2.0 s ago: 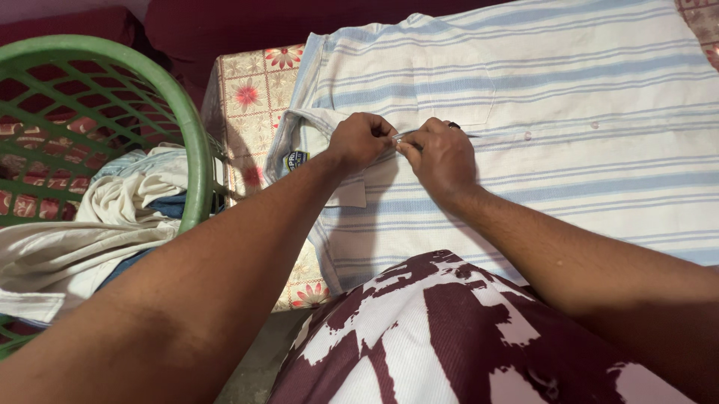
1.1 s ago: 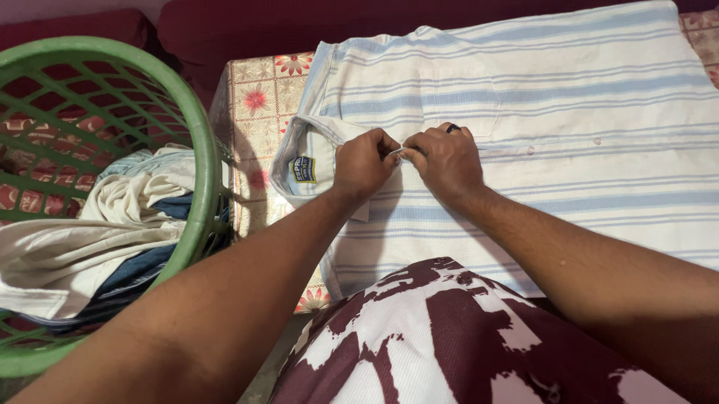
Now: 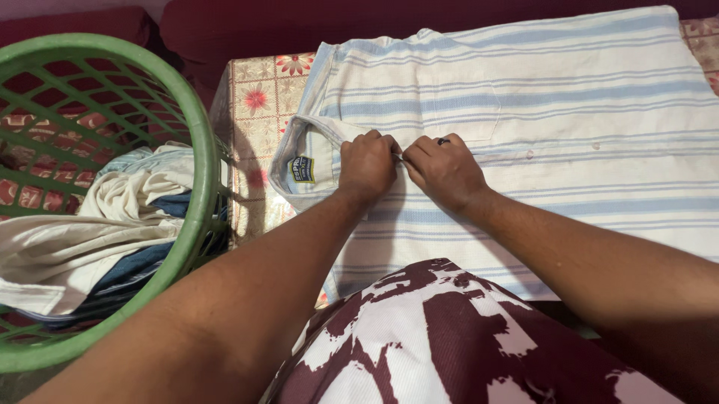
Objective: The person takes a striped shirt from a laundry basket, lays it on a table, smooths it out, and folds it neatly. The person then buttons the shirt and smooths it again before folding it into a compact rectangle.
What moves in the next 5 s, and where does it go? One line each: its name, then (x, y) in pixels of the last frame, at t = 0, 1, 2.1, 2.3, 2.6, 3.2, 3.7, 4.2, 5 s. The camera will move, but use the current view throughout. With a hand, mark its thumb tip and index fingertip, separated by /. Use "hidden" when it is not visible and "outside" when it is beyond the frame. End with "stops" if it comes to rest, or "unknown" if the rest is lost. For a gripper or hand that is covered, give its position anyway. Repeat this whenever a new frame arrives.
white and blue striped shirt: (517, 155) (501, 146) (511, 151) (513, 154) (514, 154) (511, 152) stops
left hand: (393, 157)/(395, 156) (365, 161)/(363, 140) (440, 155)/(436, 151) (444, 151)/(437, 146) (440, 138)/(431, 142) (445, 145)/(436, 148) (445, 151)/(439, 148) (443, 152)/(441, 145) (434, 172)/(438, 146)
right hand: (405, 167)/(411, 160) (482, 169)/(488, 147) (447, 159)/(451, 155) (448, 156)/(453, 155) (448, 156)/(455, 156) (450, 152)/(458, 155) (448, 156)/(456, 142) (447, 155)/(456, 150) (475, 177)/(470, 151)

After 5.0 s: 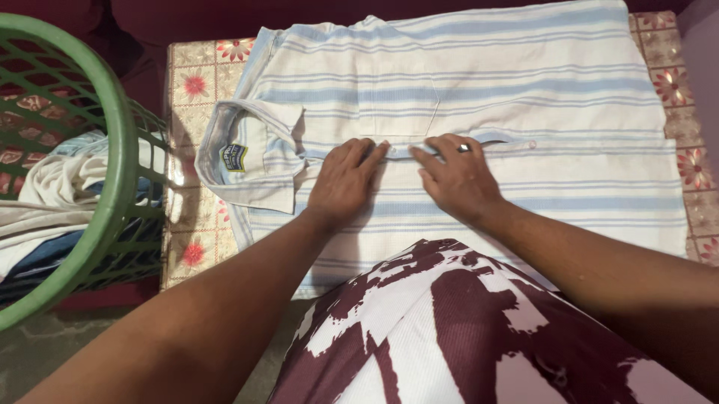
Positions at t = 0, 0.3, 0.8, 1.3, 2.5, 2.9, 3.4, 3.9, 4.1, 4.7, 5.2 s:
white and blue striped shirt: (452, 147) (443, 144) (429, 149) (433, 152) (430, 154) (430, 158) (428, 156) (427, 158) stops
left hand: (381, 168)/(385, 142) (369, 175)/(361, 133) (407, 164)/(411, 136) (431, 138)/(427, 141) (432, 154)/(427, 152) (427, 163)/(425, 155) (419, 156)/(422, 153) (420, 157)/(422, 154) (428, 158)/(427, 154) (425, 161)/(423, 157) (425, 162)/(419, 162)
right hand: (421, 174)/(416, 147) (453, 182)/(492, 128) (452, 185)/(463, 159) (437, 163)/(445, 148) (435, 160)/(445, 151) (434, 160)/(441, 151) (431, 159)/(441, 153) (430, 160)/(443, 156) stops

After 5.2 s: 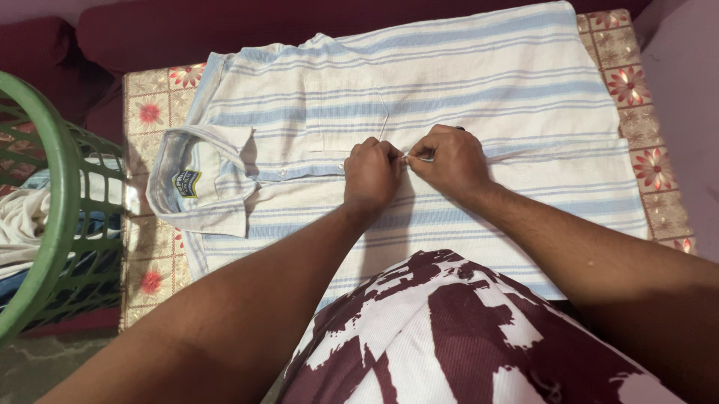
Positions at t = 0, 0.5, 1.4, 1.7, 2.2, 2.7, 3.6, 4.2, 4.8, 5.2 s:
left hand: (402, 159)/(396, 159) (405, 156)/(398, 155) (401, 156)/(394, 159) (401, 154)/(395, 160) (398, 157)/(393, 161) (402, 158)/(396, 158) (401, 153)/(390, 159) (397, 160)/(397, 150) (391, 166)/(401, 156) (387, 175)/(377, 137)
right hand: (410, 158)/(417, 156) (407, 155)/(410, 152) (408, 153)/(415, 155) (407, 157)/(410, 151) (406, 155)/(411, 154) (405, 157)/(408, 149) (402, 155)/(414, 155) (406, 156)/(409, 150) (416, 170)/(417, 163) (435, 180)/(459, 125)

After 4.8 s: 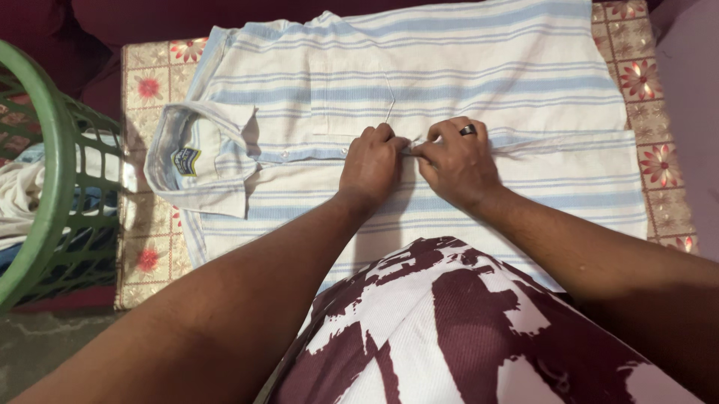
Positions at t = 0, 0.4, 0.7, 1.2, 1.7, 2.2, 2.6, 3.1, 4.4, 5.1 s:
white and blue striped shirt: (404, 147) (401, 137) (392, 140) (374, 137) (371, 135) (371, 135) (373, 136) (370, 139) (378, 135) (373, 140)
left hand: (394, 154)/(405, 144) (390, 164)/(381, 124) (379, 170)/(356, 125) (429, 126)/(434, 114) (442, 130)/(436, 122) (440, 137)/(438, 132) (460, 135)/(452, 128) (459, 110)/(452, 108) (444, 122)/(437, 122) (444, 124)/(436, 123)
right hand: (420, 159)/(420, 152) (439, 170)/(465, 114) (481, 164)/(533, 110) (513, 170)/(549, 132) (501, 174)/(527, 133) (468, 181)/(474, 146) (471, 182)/(476, 147) (467, 184)/(478, 154) (454, 154)/(468, 139) (450, 140)/(458, 139)

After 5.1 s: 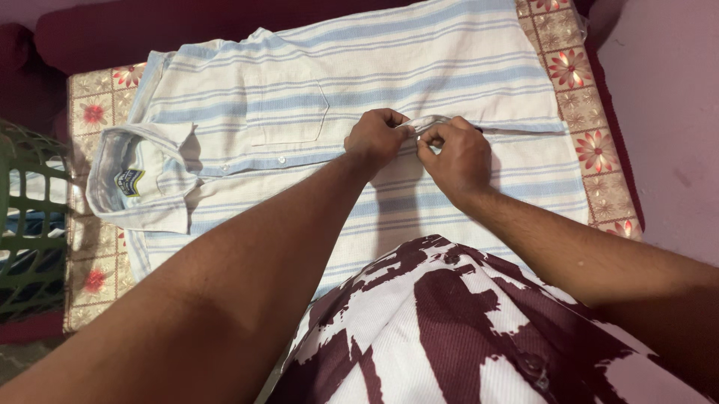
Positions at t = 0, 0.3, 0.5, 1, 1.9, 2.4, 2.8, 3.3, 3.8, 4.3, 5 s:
white and blue striped shirt: (345, 149) (345, 147) (345, 147) (345, 149) (346, 148) (348, 148) (342, 150) (341, 147) (343, 138) (336, 137) (343, 137)
left hand: (414, 130)/(407, 129) (414, 127)/(407, 128) (415, 127)/(408, 128) (414, 131)/(413, 132) (415, 136)/(410, 135) (413, 143)/(420, 134) (399, 154)/(417, 139) (389, 168)/(371, 123) (337, 165)/(303, 124) (313, 170)/(257, 130) (308, 169)/(241, 130)
right hand: (421, 145)/(429, 144) (420, 144)/(427, 140) (421, 144)/(428, 139) (419, 138)/(428, 135) (420, 140)/(431, 132) (424, 139)/(433, 137) (433, 150)/(435, 142) (500, 152)/(553, 110) (548, 130)/(562, 131) (545, 124)/(553, 119) (538, 104)/(550, 109)

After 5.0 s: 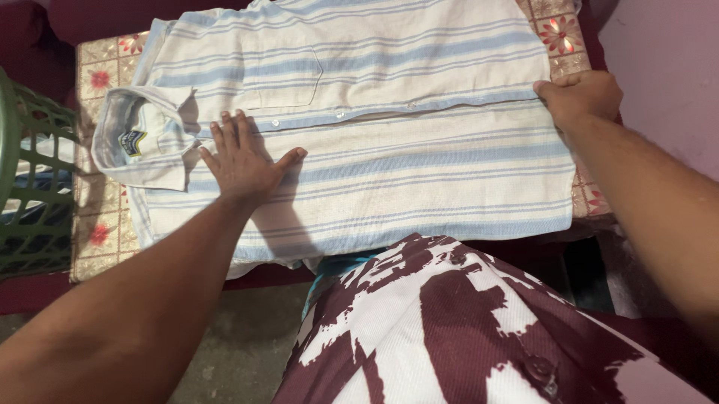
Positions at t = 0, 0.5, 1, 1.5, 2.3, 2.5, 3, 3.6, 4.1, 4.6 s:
white and blue striped shirt: (339, 121) (344, 122) (344, 123) (344, 126) (360, 118) (370, 119) (405, 103) (409, 107) (384, 123) (371, 122)
left hand: (304, 153)/(237, 113) (293, 159)/(225, 116) (306, 159)/(253, 112) (375, 172)/(357, 120) (285, 150)/(250, 112) (283, 151)/(247, 111) (301, 128)/(271, 81) (313, 134)/(273, 94) (341, 105)/(328, 63) (326, 116)/(292, 67)
right hand: (539, 87)/(552, 92) (561, 86)/(567, 90) (517, 94)/(543, 62) (398, 172)/(403, 119) (492, 144)/(524, 96) (502, 141)/(531, 96) (532, 109)/(569, 73) (540, 95)/(574, 61) (360, 115)/(374, 70) (472, 76)/(511, 32)

